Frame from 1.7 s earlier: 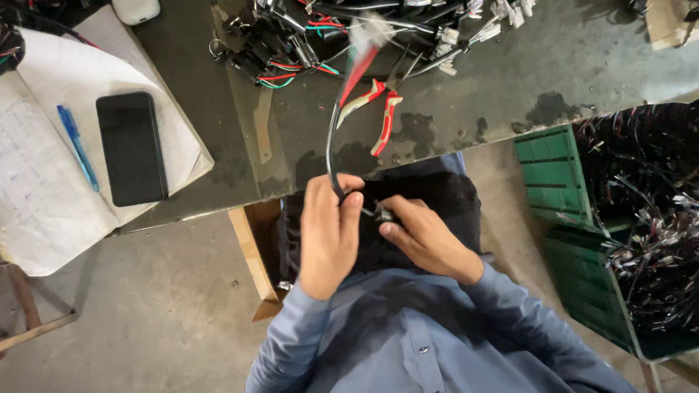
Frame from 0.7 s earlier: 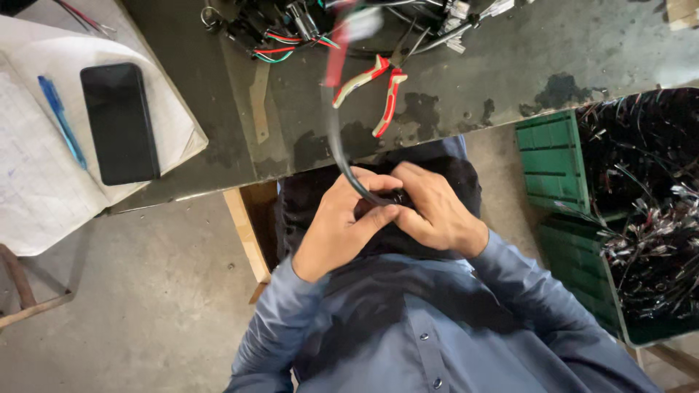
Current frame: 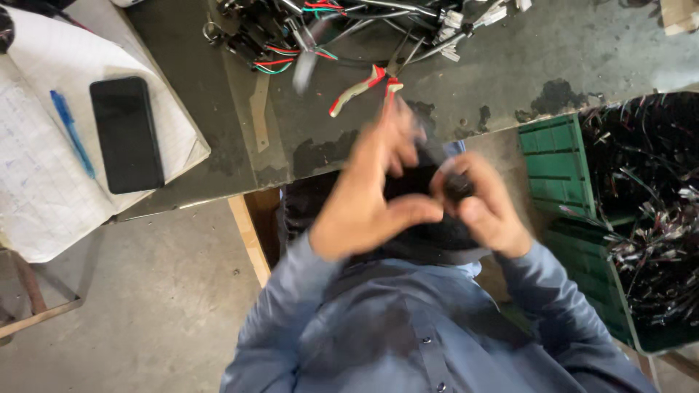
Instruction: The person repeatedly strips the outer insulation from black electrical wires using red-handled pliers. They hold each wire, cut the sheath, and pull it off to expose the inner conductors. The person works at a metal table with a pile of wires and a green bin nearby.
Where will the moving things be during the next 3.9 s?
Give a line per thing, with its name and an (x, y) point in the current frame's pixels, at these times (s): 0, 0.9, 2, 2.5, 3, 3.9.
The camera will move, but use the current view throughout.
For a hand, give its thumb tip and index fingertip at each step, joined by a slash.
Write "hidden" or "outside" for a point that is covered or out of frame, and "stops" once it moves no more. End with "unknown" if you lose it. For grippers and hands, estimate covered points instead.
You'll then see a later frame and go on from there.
red-handled pliers: (383, 83) (403, 199) (383, 198) (388, 207) (362, 193) (368, 115)
black wire harness with key switch: (415, 126) (361, 151) (345, 133) (329, 189) (611, 91) hidden
left hand: (420, 221)/(385, 132) (412, 206)/(403, 190) (399, 208)/(383, 198) (400, 201)/(391, 182) (368, 200)/(353, 187) (389, 205)/(399, 202)
right hand: (457, 197)/(440, 179) (419, 215)/(404, 179) (398, 195)/(406, 176) (421, 241)/(423, 216) (553, 121)/(602, 100) (487, 125)/(461, 116)

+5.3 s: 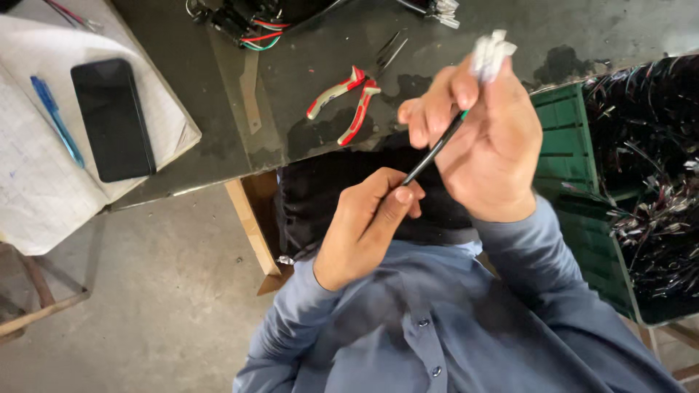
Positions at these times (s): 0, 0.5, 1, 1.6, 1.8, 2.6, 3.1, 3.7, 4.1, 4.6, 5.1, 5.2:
red-handled pliers: (357, 90) (357, 90) (357, 90) (357, 90) (357, 90) (357, 90) (357, 90) (386, 184) (372, 192) (367, 194) (370, 200) (370, 200)
black wire harness with key switch: (422, 166) (294, 133) (292, 136) (336, 119) (325, 119) (297, 145) (382, 98) (338, 138) (328, 119) (317, 126) (325, 121) (326, 124)
left hand: (398, 188)/(404, 199) (299, 173)/(325, 184) (288, 169)/(320, 184) (365, 194)/(350, 168) (361, 194)/(347, 168) (373, 208)/(380, 187) (384, 157)/(346, 110) (397, 193)/(385, 177) (374, 206)/(365, 188) (376, 201)/(362, 191) (378, 208)/(364, 200) (377, 209)/(364, 199)
right hand: (517, 70)/(463, 107) (364, 222)/(358, 201) (367, 218)/(372, 191) (371, 203)/(371, 178) (376, 205)/(370, 190) (379, 206)/(387, 193) (401, 178)/(402, 155) (408, 193)/(394, 151) (393, 181)/(388, 154) (383, 182)/(378, 159) (389, 188)/(383, 166) (390, 188)/(384, 167)

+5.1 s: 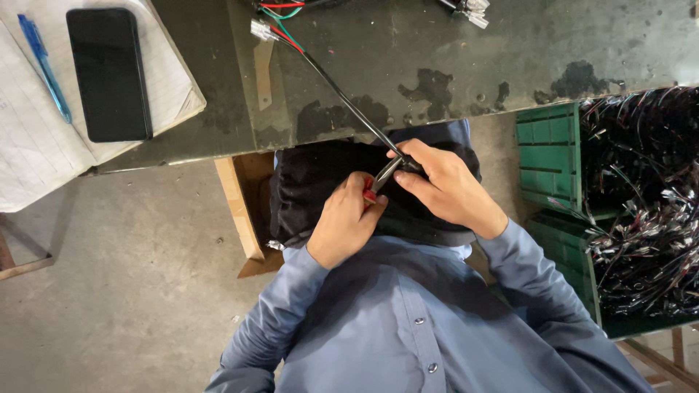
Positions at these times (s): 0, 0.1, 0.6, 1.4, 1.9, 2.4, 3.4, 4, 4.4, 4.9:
red-handled pliers: (376, 188) (376, 188) (378, 183) (381, 174) (368, 101) (351, 24) stops
black wire harness with key switch: (343, 98) (343, 101) (342, 102) (336, 135) hidden hidden hidden hidden hidden hidden
black wire harness with key switch: hidden hidden hidden hidden hidden hidden (324, 173) (325, 106) (351, 89) (391, 228)
left hand: (383, 197)/(370, 187) (382, 198)/(370, 186) (385, 197)/(374, 182) (389, 187)/(381, 168) (378, 115)/(355, 79) unknown
right hand: (400, 176)/(396, 154) (401, 177)/(397, 154) (402, 172)/(410, 144) (408, 187)/(416, 165) (580, 93)/outside (452, 138)/(474, 99) (377, 193)/(383, 168) (384, 179)/(385, 152) (386, 175)/(386, 150) (396, 182)/(399, 166)

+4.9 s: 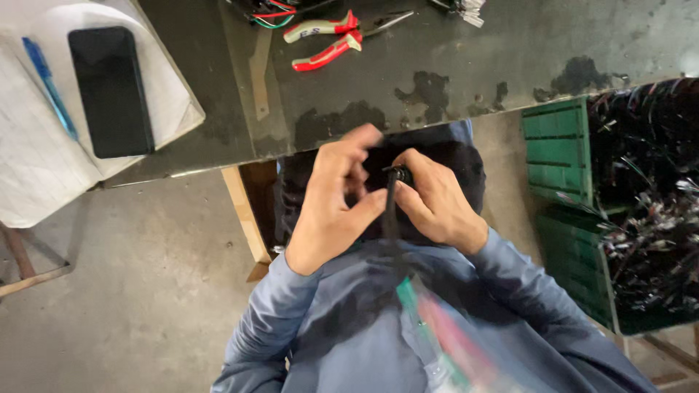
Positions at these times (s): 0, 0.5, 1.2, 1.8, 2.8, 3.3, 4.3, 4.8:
red-handled pliers: (344, 35) (344, 35) (344, 35) (344, 35) (344, 35) (358, 38) (373, 188) (378, 191)
black wire harness with key switch: (392, 235) (321, 122) (281, 148) (301, 129) (309, 131) (435, 74) (345, 101) (340, 111)
left hand: (391, 198)/(381, 149) (324, 145)/(340, 136) (289, 166)/(324, 180) (372, 172)/(354, 145) (381, 197)/(389, 182) (374, 76)/(350, 16) (385, 202)/(377, 186) (383, 200)/(370, 192)
right hand: (396, 189)/(400, 173) (384, 198)/(388, 182) (372, 201)/(379, 179) (382, 189)/(383, 161) (397, 199)/(397, 195) (431, 165)/(442, 135) (403, 180)/(406, 145) (407, 171)/(406, 149)

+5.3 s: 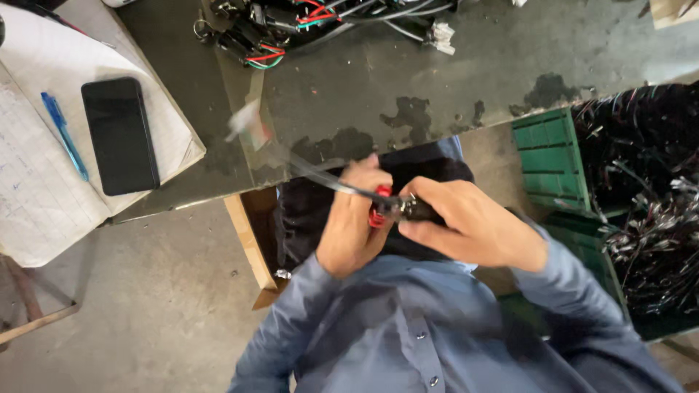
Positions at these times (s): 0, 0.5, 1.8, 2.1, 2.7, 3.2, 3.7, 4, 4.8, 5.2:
red-handled pliers: (381, 206) (372, 218) (380, 60) stops
black wire harness with key switch: (328, 180) (334, 154) hidden hidden hidden hidden hidden hidden hidden hidden
black wire harness with key switch: hidden hidden (436, 183) (365, 130) (346, 148) (421, 167) (308, 120) (299, 112) (320, 125) (305, 174)
left hand: (393, 205)/(384, 186) (385, 217)/(371, 205) (416, 200)/(413, 194) (365, 157)/(383, 177) (361, 177)/(380, 193) (397, 186)/(398, 204) (376, 174)/(366, 148) (378, 184)/(361, 148) (383, 188)/(366, 158) (392, 189)/(394, 172)
right hand: (404, 227)/(409, 206) (398, 206)/(404, 183) (474, 132)/(445, 144) (414, 203)/(407, 170) (407, 203)/(391, 188) (473, 162)/(449, 80) (390, 198)/(390, 172) (388, 199)/(390, 167) (388, 201)/(382, 174) (393, 193)/(397, 178)

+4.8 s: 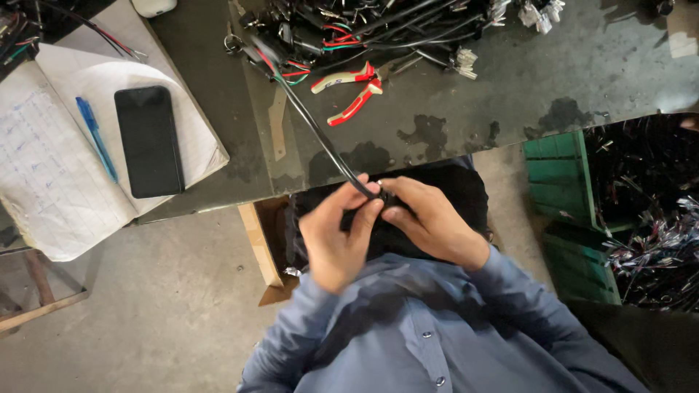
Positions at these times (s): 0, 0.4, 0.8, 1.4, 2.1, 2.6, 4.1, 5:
red-handled pliers: (364, 84) (364, 84) (364, 84) (394, 220) (386, 206) (382, 212) (376, 74) (376, 74)
black wire harness with key switch: (321, 136) (306, 182) (331, 182) (384, 115) (360, 133) (354, 139) hidden hidden
left hand: (380, 199)/(365, 170) (390, 200)/(392, 183) (411, 214)/(413, 204) (403, 231)/(395, 213) (383, 212)/(373, 200) (391, 221)/(380, 208) outside (402, 202)/(405, 202)
right hand: (385, 211)/(380, 184) (391, 203)/(396, 188) (417, 212)/(409, 214) (430, 196)/(423, 172) (407, 197)/(407, 175) (410, 197)/(416, 172) (413, 209)/(425, 190) (453, 158)/(430, 164)

